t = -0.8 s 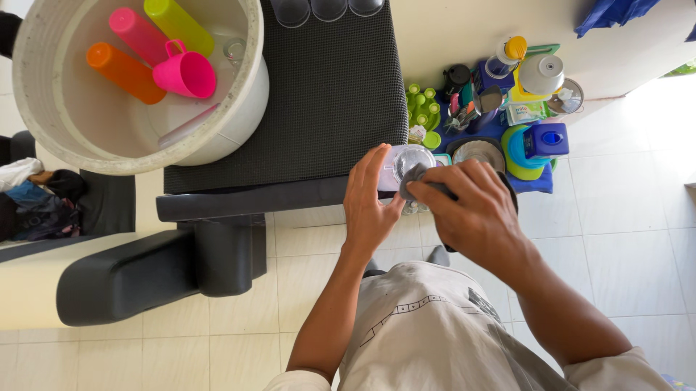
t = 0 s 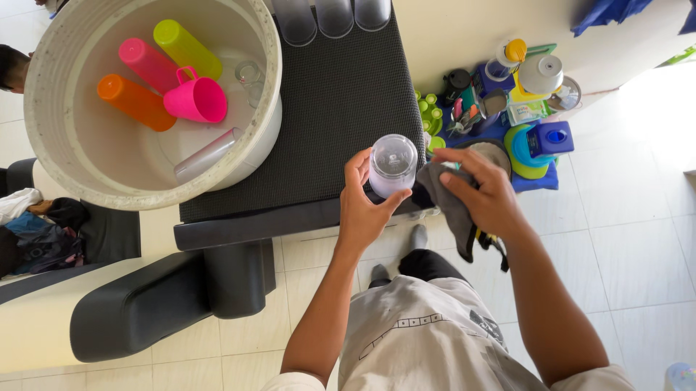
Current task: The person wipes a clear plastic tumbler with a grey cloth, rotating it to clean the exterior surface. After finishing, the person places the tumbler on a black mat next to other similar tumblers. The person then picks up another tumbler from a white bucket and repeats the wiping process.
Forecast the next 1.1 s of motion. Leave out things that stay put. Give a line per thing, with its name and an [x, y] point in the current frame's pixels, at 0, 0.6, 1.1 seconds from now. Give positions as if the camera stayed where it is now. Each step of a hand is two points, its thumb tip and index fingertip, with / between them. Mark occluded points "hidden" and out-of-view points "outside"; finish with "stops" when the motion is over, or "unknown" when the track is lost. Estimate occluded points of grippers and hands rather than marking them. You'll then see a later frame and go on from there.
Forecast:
clear plastic tumbler: [393, 165] [392, 96] [372, 48]
grey cloth: [455, 206] [431, 165] [408, 125]
left hand: [410, 191]/[371, 148] [405, 119]/[375, 90] [378, 72]/[349, 47]
right hand: [443, 178]/[439, 155] [421, 143]/[417, 95] [398, 104]/[394, 58]

